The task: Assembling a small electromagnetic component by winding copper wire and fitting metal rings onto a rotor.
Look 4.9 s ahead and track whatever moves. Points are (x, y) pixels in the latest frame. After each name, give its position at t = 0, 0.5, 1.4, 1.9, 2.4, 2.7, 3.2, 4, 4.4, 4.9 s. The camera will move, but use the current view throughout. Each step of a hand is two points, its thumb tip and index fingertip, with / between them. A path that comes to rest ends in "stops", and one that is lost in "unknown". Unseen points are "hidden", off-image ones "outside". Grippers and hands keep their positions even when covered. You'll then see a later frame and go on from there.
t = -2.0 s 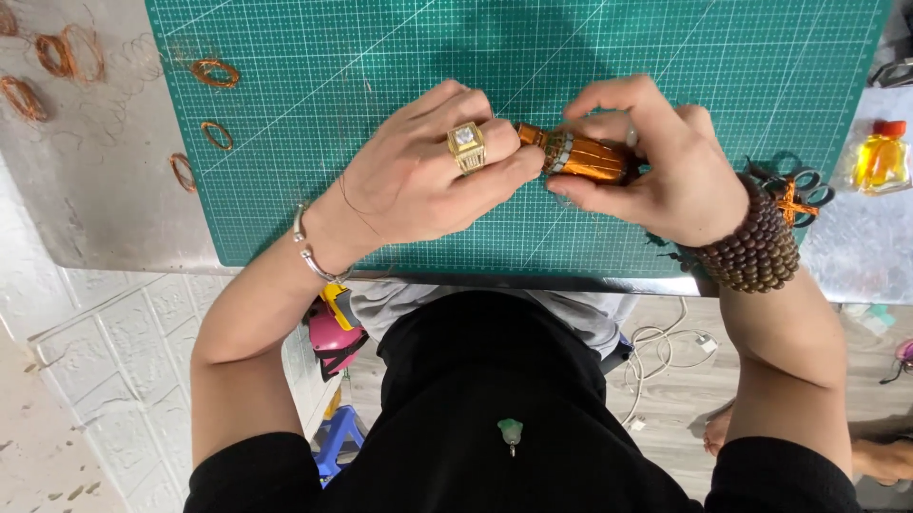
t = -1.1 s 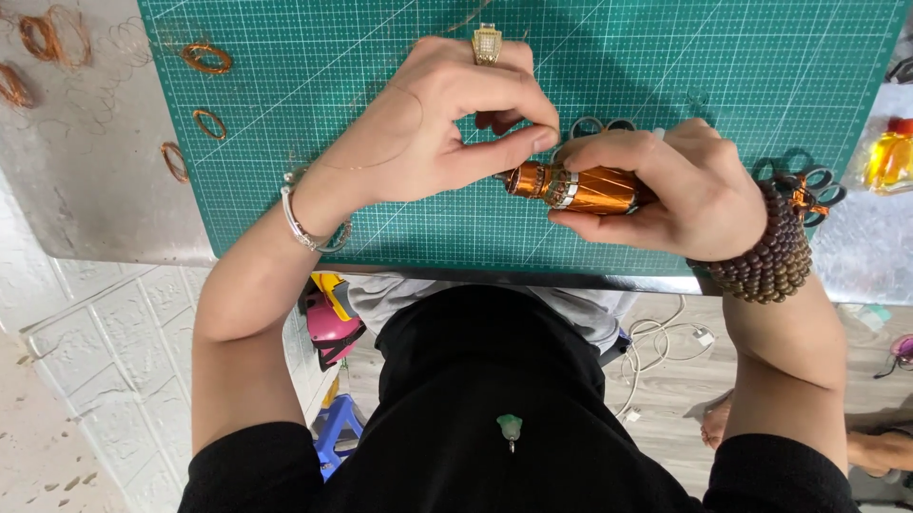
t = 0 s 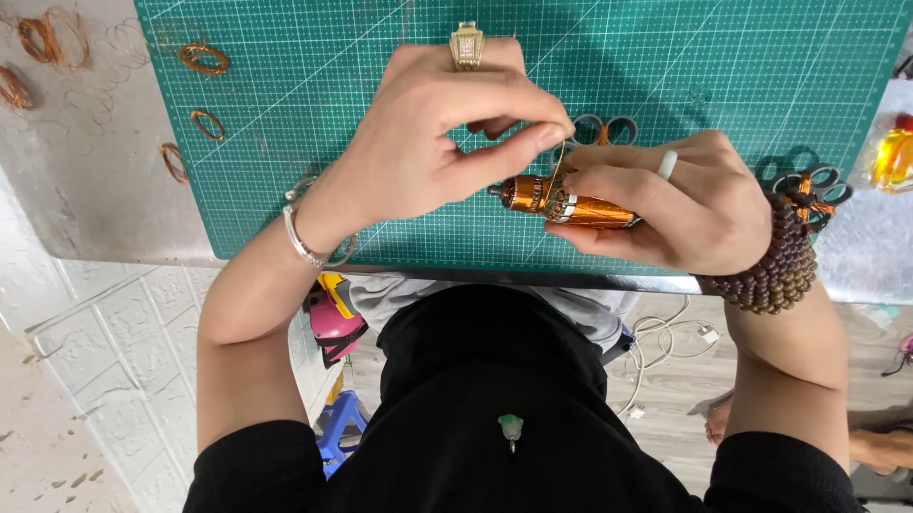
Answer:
copper-wound rotor: (573, 202) (582, 201) (609, 108) (583, 163) (597, 175) (618, 133) (597, 168) (600, 135) (582, 171) (594, 149)
thin copper wire strand: (562, 150) (565, 135) (557, 147) (564, 132) (563, 129) (562, 141) (574, 141) (557, 149) (561, 141) (542, 157)
left hand: (561, 130)/(562, 138) (569, 123)/(551, 142) (536, 154)/(545, 151) (556, 117)/(543, 128) (542, 126)/(559, 128) (537, 153)/(546, 152) (554, 116)/(531, 140) (531, 159)/(544, 154) (558, 127)/(544, 140) (528, 162)/(521, 167)
right hand: (554, 234)/(574, 178) (562, 231)/(591, 175) (580, 140)/(628, 82) (558, 200)/(574, 132) (578, 216)/(608, 148) (587, 174)/(632, 102) (571, 207)/(590, 138) (577, 174)/(608, 108) (567, 215)/(580, 145) (572, 186)/(603, 119)

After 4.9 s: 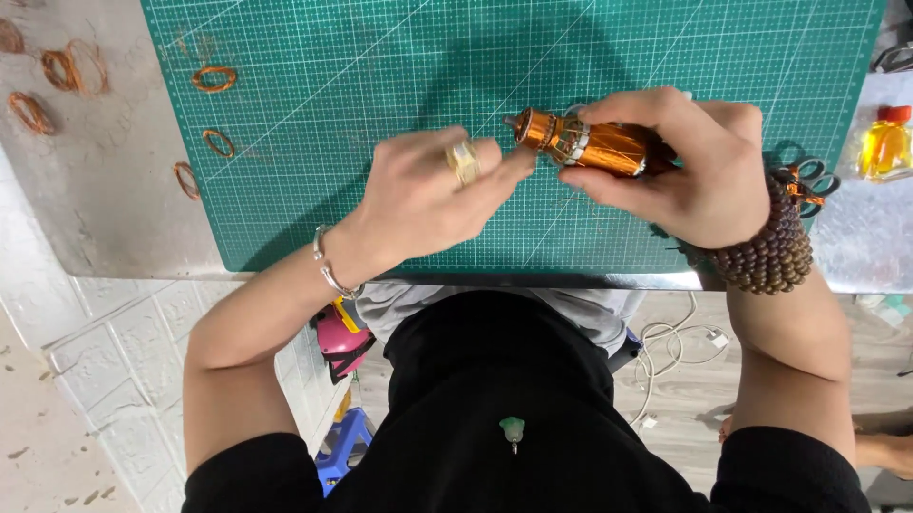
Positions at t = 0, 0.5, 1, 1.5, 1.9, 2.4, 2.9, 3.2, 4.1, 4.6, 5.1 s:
copper-wound rotor: (585, 144) (568, 179) (568, 144) (562, 177) (559, 157) (579, 156) (557, 187) (585, 153) (573, 152) (565, 191) (576, 158)
thin copper wire strand: (535, 154) (546, 146) (533, 157) (530, 139) (528, 170) (526, 161) (540, 150) (529, 161) (539, 173) (551, 152) (534, 168)
left hand: (522, 159)/(515, 165) (539, 131)/(530, 150) (513, 168)/(516, 164) (515, 129)/(525, 142) (509, 176)/(517, 164) (514, 150)/(512, 161) (535, 145)/(524, 148) (519, 155)/(503, 168) (523, 185)/(525, 178) (545, 147)/(544, 152) (521, 161)/(525, 170)
right hand: (565, 181)/(592, 115) (557, 220)/(567, 157) (550, 181)/(578, 124) (553, 219)/(571, 155) (539, 189)/(563, 139) (559, 195)/(594, 139) (544, 226)/(559, 167) (562, 199)/(598, 141) (553, 191)/(586, 132) (553, 224)/(571, 171) (555, 193)/(594, 142)

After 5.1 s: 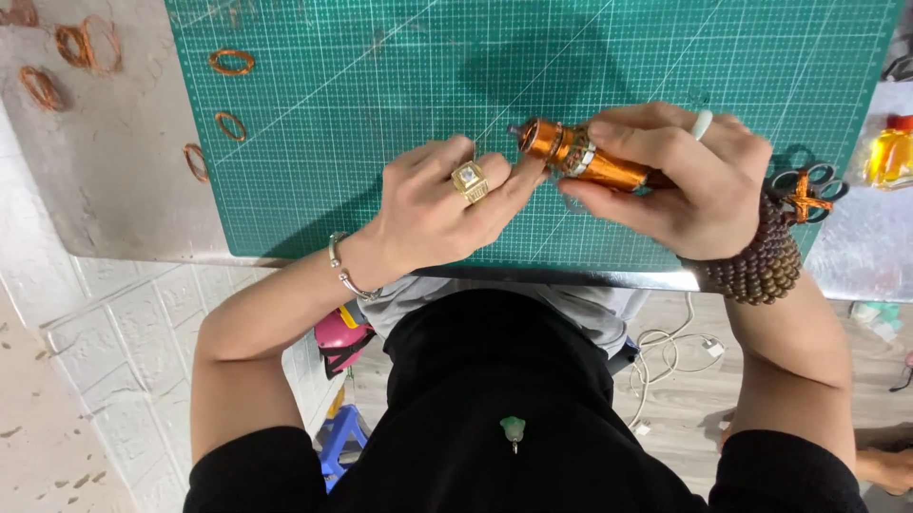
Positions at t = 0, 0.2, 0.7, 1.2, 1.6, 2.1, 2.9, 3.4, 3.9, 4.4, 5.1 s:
copper-wound rotor: (586, 155) (577, 148) (580, 189) (585, 191) (602, 158) (575, 199) (579, 189) (574, 176) (613, 148) (613, 184) (620, 159)
thin copper wire strand: (545, 164) (542, 161) (564, 148) (569, 164) (539, 157) (575, 161) (567, 152) (559, 188) (561, 174) (575, 139) (548, 150)
left hand: (532, 156)/(537, 165) (521, 167)/(536, 161) (559, 148)/(565, 152) (555, 154)/(538, 166) (541, 151)/(550, 161) (567, 146)/(562, 156) (568, 152)/(564, 155) (546, 187)/(533, 183) (545, 175)/(549, 176) (559, 136)/(562, 144) (550, 151)/(560, 154)
right hand: (564, 190)/(605, 140) (555, 181)/(586, 135) (570, 219)/(596, 173) (564, 213)/(580, 163) (582, 197)/(626, 149) (563, 228)/(581, 178) (570, 219)/(600, 170) (558, 206)/(580, 160) (583, 190)/(650, 133) (599, 217)/(649, 172) (596, 204)/(653, 149)

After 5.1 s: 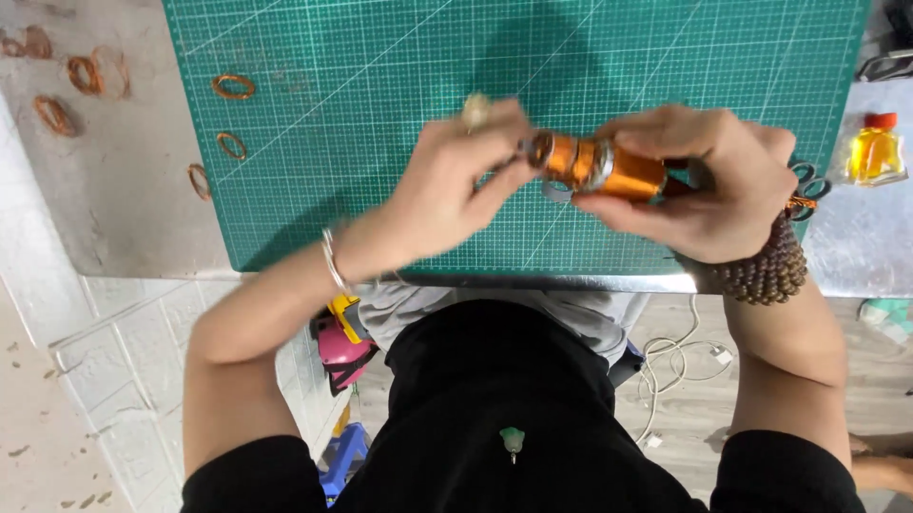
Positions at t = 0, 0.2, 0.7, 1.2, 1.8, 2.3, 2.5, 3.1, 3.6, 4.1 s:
copper-wound rotor: (602, 165) (577, 159) (608, 173) (595, 210) (623, 161) (574, 203) (596, 174) (566, 202) (582, 159) (576, 190)
thin copper wire strand: (534, 160) (551, 196) (548, 183) (580, 206) (555, 176) (566, 156) (549, 139) (563, 166) (551, 198) (561, 147)
grey ring cluster with single copper band: (561, 190) (561, 190) (561, 190) (564, 190) (567, 191) (557, 109) stops
left hand: (535, 160)/(545, 162) (534, 194)/(527, 197) (539, 182)/(538, 174) (562, 206)/(553, 203) (537, 179)/(544, 184) (567, 152)/(557, 161) (540, 148)/(558, 150) (561, 162)/(556, 166) (524, 194)/(536, 199) (545, 146)/(551, 156)
right hand: (582, 209)/(632, 154) (557, 193)/(598, 143) (590, 217)/(642, 159) (556, 241)/(583, 194) (597, 200)/(653, 154) (558, 241)/(591, 181) (576, 215)/(625, 159) (556, 240)/(581, 180) (562, 204)/(610, 139) (566, 231)/(599, 165)

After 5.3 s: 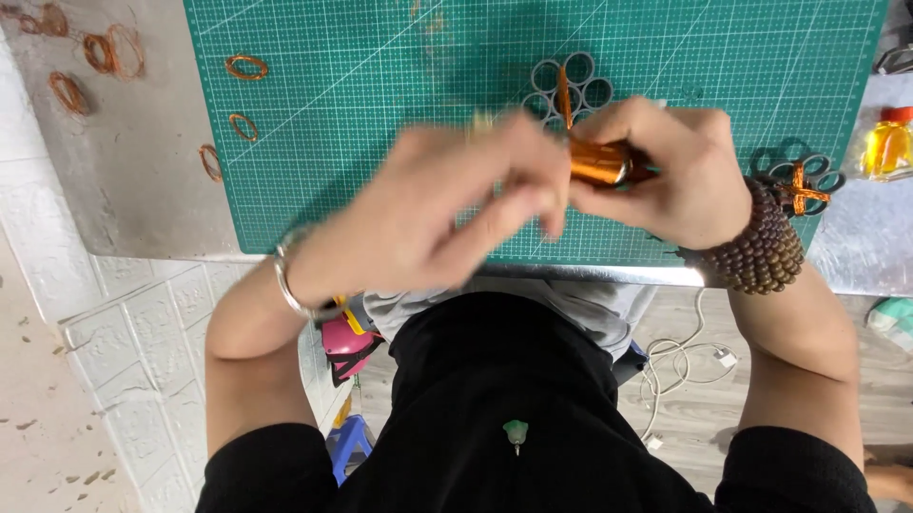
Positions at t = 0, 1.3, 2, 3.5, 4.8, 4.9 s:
copper-wound rotor: (589, 160) (586, 203) (600, 121) (616, 123) (593, 123) (590, 123)
thin copper wire strand: (556, 202) (616, 67) (570, 186) (567, 152) (556, 144) (556, 155)
left hand: (533, 190)/(550, 209) (613, 52)/(586, 64) (550, 181)/(549, 184) (554, 154)/(556, 156) (543, 146)/(544, 146) (536, 150)/(542, 151)
right hand: (555, 191)/(585, 148) (583, 243)/(600, 180) (578, 157)/(630, 106) (596, 158)/(648, 102) (569, 158)/(622, 103) (567, 159)/(613, 107)

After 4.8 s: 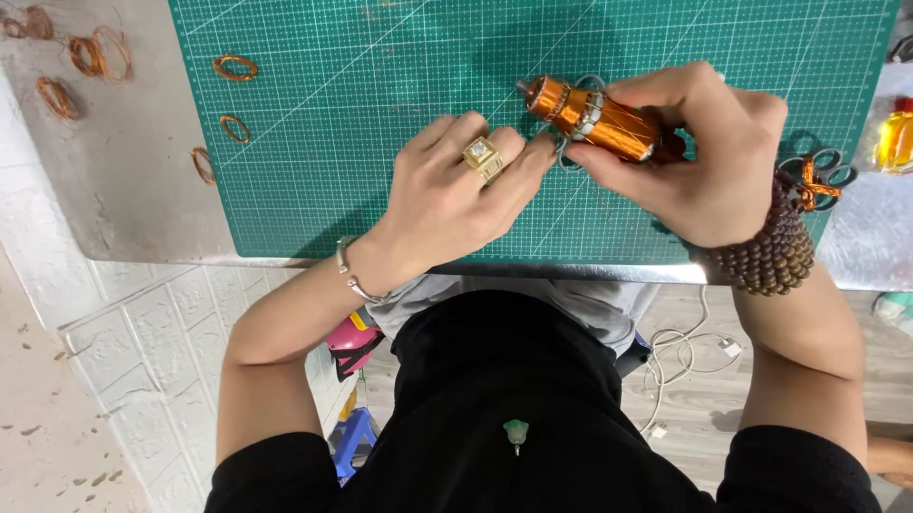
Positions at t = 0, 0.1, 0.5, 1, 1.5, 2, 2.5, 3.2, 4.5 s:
copper-wound rotor: (593, 118) (590, 118) (583, 168) (582, 178) (597, 155) (608, 137) (631, 136) (632, 132) (671, 103)
thin copper wire strand: (555, 141) (555, 153) (566, 133) (551, 135) (538, 165) (553, 139) (562, 132) (551, 133) hidden
left hand: (541, 143)/(543, 143) (533, 148)/(540, 149) (566, 118)/(540, 123) (544, 133)/(542, 146) (529, 160)/(537, 168) (543, 147)/(552, 139) (543, 137)/(562, 124) (533, 141)/(546, 126) (535, 152)/(543, 120)
right hand: (569, 155)/(623, 96) (566, 156)/(615, 101) (561, 210)/(588, 147) (572, 226)/(593, 151) (584, 196)/(619, 125) (618, 167)/(615, 107) (655, 156)/(656, 116) (667, 138)/(659, 110) (714, 109)/(703, 83)

